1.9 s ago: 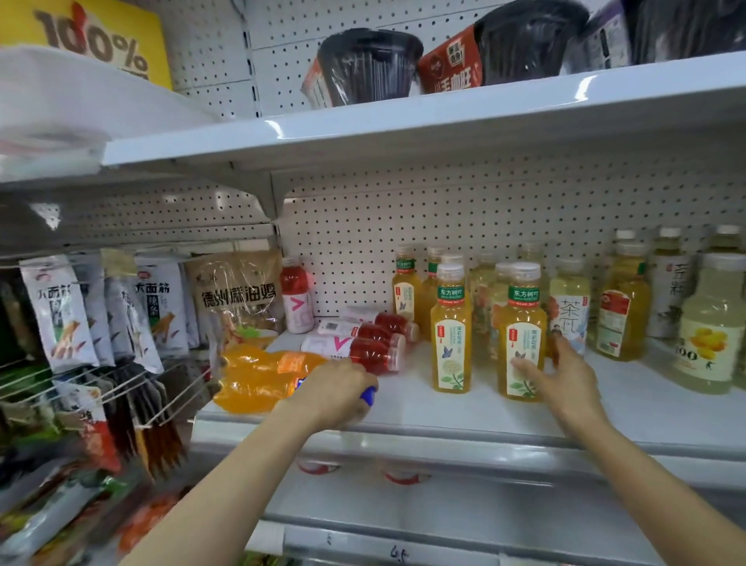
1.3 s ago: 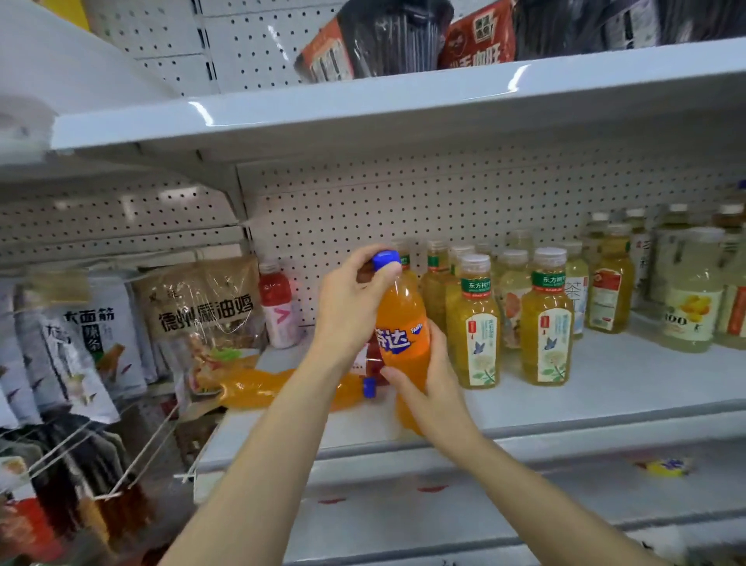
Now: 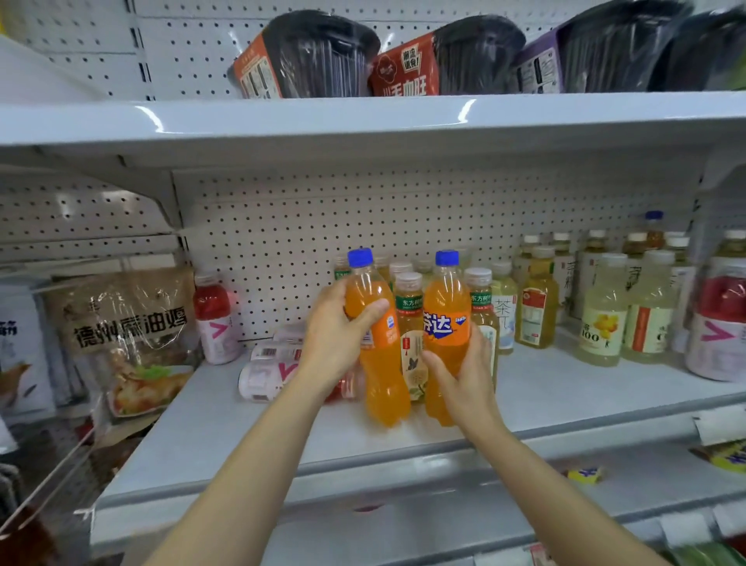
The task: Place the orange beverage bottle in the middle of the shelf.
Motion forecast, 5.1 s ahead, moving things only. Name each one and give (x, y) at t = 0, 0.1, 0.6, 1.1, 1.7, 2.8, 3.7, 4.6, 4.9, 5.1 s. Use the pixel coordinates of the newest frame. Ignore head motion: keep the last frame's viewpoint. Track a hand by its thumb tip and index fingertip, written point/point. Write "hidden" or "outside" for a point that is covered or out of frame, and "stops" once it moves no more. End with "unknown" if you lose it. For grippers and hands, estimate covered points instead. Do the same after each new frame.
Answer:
orange Fanta bottle: (375, 338) (384, 344) (392, 345) (385, 338) stops
pink drink bottle: (286, 382) (286, 382) (286, 382) (289, 379) (267, 364) (280, 374) (193, 370) stops
pink drink bottle: (283, 354) (283, 354) (283, 354) (283, 354) (283, 354) (208, 338) (200, 303) stops
pink drink bottle: (294, 333) (294, 333) (294, 333) (294, 333) (294, 333) (294, 333) (303, 342) (268, 325) (264, 325) (261, 326)
left hand: (388, 298)/(376, 284) (406, 298)/(375, 282) (401, 349)/(389, 322) (321, 388)/(325, 351) (293, 339)/(267, 317) (225, 326)/(201, 335) (206, 346)/(186, 295) (207, 344)/(184, 292) (203, 344)/(173, 285) (207, 361)/(170, 290)
right hand: (423, 346)/(462, 314) (422, 347)/(462, 315) (397, 314)/(423, 260) (383, 329)/(403, 283) (270, 379)/(310, 316) (259, 393)/(292, 348) (273, 338)/(285, 318) (258, 300)/(270, 280) (246, 286)/(253, 279) (244, 287)/(247, 272)

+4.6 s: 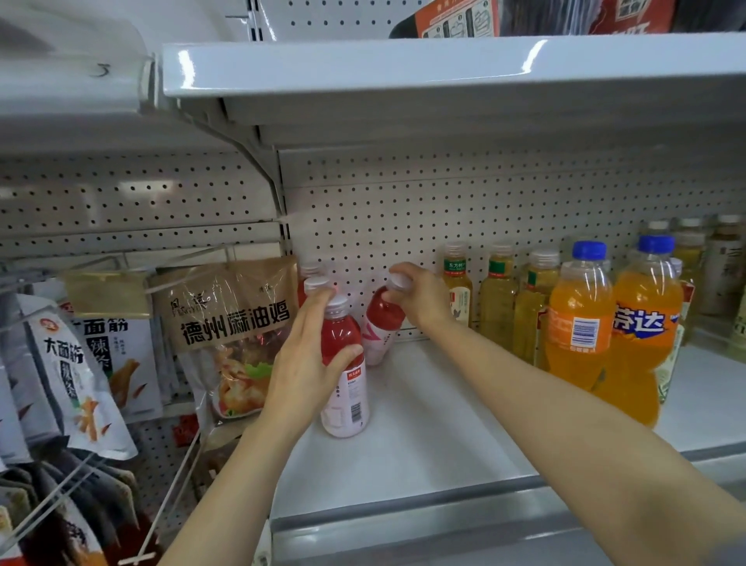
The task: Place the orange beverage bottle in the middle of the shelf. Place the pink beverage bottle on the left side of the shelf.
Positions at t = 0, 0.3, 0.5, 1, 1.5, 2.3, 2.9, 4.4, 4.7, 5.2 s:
orange Fanta bottle: (641, 333) (641, 333) (641, 333) (641, 333) (641, 333) (628, 332) outside outside outside outside
orange Fanta bottle: (579, 335) (579, 335) (579, 335) (579, 335) (579, 335) (574, 336) (742, 342) outside outside outside
pink drink bottle: (384, 320) (371, 320) stops
left hand: (360, 343)/(332, 284) (355, 343)/(325, 276) (356, 362)/(321, 282) (367, 357)/(316, 283) (459, 340)/(432, 297) (621, 342)/(542, 312) outside/(703, 300) outside outside outside
right hand: (383, 293)/(390, 271) (362, 278)/(364, 270) (359, 279)/(357, 262) (383, 298)/(384, 267) (497, 346)/(496, 329) (601, 340)/(655, 323) outside outside outside outside

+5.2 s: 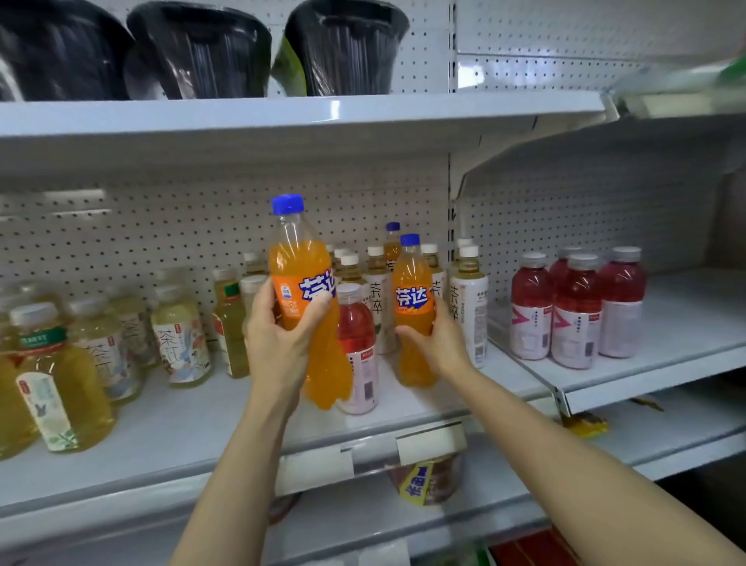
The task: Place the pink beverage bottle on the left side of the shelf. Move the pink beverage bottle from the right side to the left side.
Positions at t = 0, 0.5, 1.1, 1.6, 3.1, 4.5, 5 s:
orange Fanta bottle: (414, 312) (415, 294) (415, 294) (415, 294) (415, 294) hidden hidden
orange Fanta bottle: (308, 303) (411, 325) (412, 321) (412, 321) (412, 321) hidden hidden
pink drink bottle: (532, 307) (532, 307) (532, 307) (532, 307) (173, 517) outside outside
pink drink bottle: (577, 313) (577, 313) (577, 313) (577, 313) (312, 468) outside outside
left hand: (327, 292)/(303, 275) (432, 313)/(391, 292) (479, 313)/(432, 277) (550, 290)/(493, 288) (188, 510)/(177, 456) outside outside
right hand: (395, 326)/(422, 294) (455, 355)/(464, 309) (513, 361)/(513, 325) (623, 340)/(636, 325) (296, 505)/(340, 421) outside outside

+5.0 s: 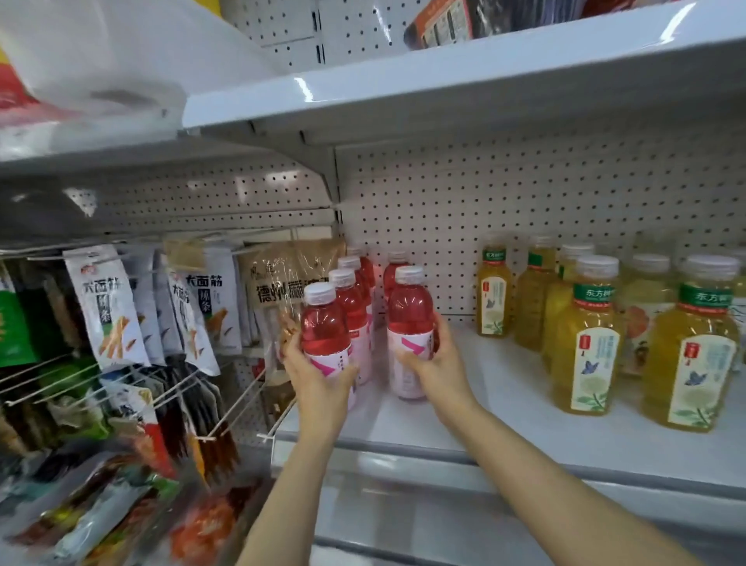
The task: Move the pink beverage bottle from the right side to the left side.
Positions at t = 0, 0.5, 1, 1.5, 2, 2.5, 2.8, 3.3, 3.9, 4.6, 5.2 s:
yellow tea bottle with green neck label: (587, 337) (587, 337) (587, 337) (585, 333) (496, 309) (515, 276) stops
yellow tea bottle with green neck label: (692, 347) (692, 347) (692, 347) (691, 345) (677, 348) (669, 347) (669, 346) (570, 320) (562, 316) (568, 311) (568, 311)
yellow tea bottle with green neck label: (562, 306) (562, 306) (562, 306) (562, 306) (562, 306) (572, 313) (554, 315) (504, 327) (507, 315) stops
pale tea bottle with illustrated white label: (641, 315) (641, 315) (641, 315) (641, 315) (641, 315) (641, 315) (641, 315) (641, 315) (641, 315) (627, 311) (607, 305)
left hand: (362, 364)/(308, 329) (360, 369)/(304, 331) (418, 327)/(372, 292) (635, 358)/(556, 301) (522, 321)/(478, 284) (601, 293)/(542, 270) (584, 325)/(539, 280) (528, 334)/(486, 283) (532, 327)/(478, 297) (685, 337)/(603, 307) (655, 330)/(595, 295)
right hand: (394, 351)/(419, 310) (387, 344)/(413, 302) (473, 369)/(476, 334) (671, 375)/(736, 333) (647, 373)/(690, 344) (641, 377)/(678, 347) (639, 376)/(679, 348) (553, 340)/(584, 323) (549, 338)/(578, 325) (726, 345)/outside (695, 326)/(716, 310)

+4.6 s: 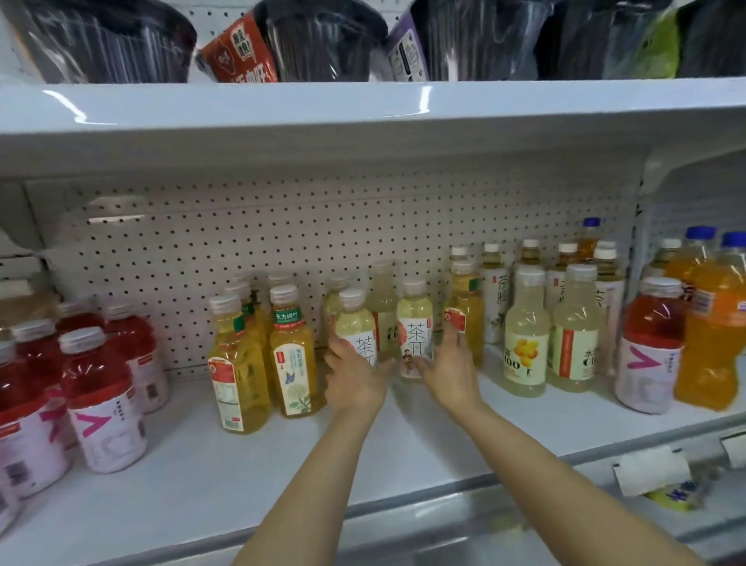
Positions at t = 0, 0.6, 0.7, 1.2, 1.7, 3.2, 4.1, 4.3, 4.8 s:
yellow tea bottle with green neck label: (464, 317) (464, 317) (464, 317) (464, 317) (464, 317) (326, 391) (241, 390) stops
pale tea bottle with illustrated white label: (356, 338) (345, 334) (349, 334) (342, 298) stops
pale tea bottle with illustrated white label: (415, 329) (415, 334) (411, 341) (364, 360) (372, 357) stops
pale lemon C100 bottle: (526, 333) (526, 333) (526, 333) (526, 333) (526, 333) (517, 332) (472, 354) (467, 356) (469, 350)
left hand: (390, 356)/(333, 339) (373, 353)/(325, 329) (380, 345)/(335, 308) (370, 344)/(355, 287) (456, 323)/(429, 292) (360, 383)/(318, 369) (273, 352)/(194, 328) (430, 322)/(388, 277) (487, 347)/(435, 303)
right hand: (414, 359)/(441, 325) (402, 345)/(420, 328) (400, 354)/(415, 335) (351, 374)/(364, 345) (488, 390)/(483, 354) (496, 355)/(524, 329) (449, 380)/(476, 344) (443, 384)/(469, 343) (556, 371)/(579, 330)

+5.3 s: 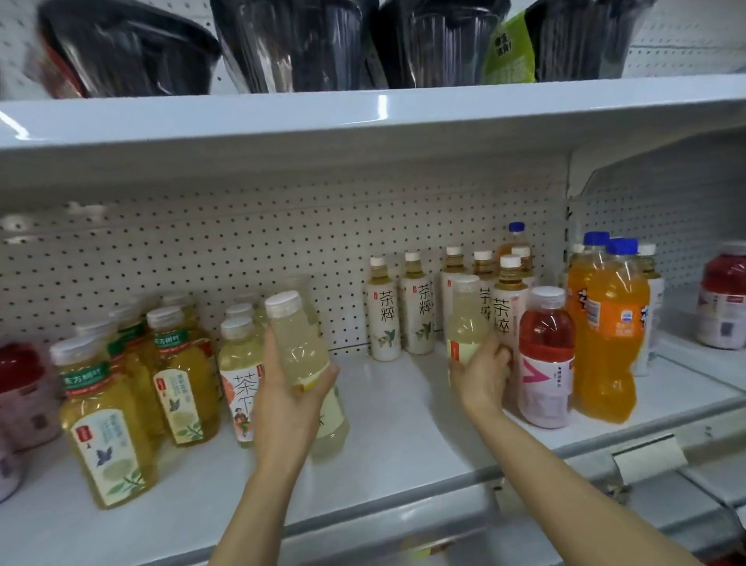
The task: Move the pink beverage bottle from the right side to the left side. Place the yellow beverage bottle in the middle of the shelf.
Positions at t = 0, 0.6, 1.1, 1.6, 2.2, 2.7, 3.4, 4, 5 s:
pink drink bottle: (545, 358) (545, 358) (545, 358) (545, 358) (545, 358) (545, 358) (532, 352) (496, 356) (390, 461)
pink drink bottle: outside outside outside outside outside outside outside outside (667, 415)
pale lemon C100 bottle: (305, 376) (227, 411) (270, 359) (310, 352) (303, 361) (335, 365) hidden hidden hidden
pale lemon C100 bottle: (467, 336) (318, 342) (308, 324) (308, 324) (308, 324) (308, 324) hidden hidden hidden
left hand: (338, 362)/(280, 319) (274, 404)/(199, 353) (317, 360)/(253, 311) (286, 365)/(241, 301) (286, 357)/(249, 306) (519, 342)/(479, 306) (566, 357)/(503, 324) (530, 364)/(471, 331) (438, 466)/(347, 414)
right hand: (451, 363)/(490, 333) (307, 359)/(333, 333) (278, 424)/(297, 356) (304, 388)/(337, 348) (304, 395)/(333, 360) (538, 419)/(532, 404) outside outside (647, 458)/(676, 404)

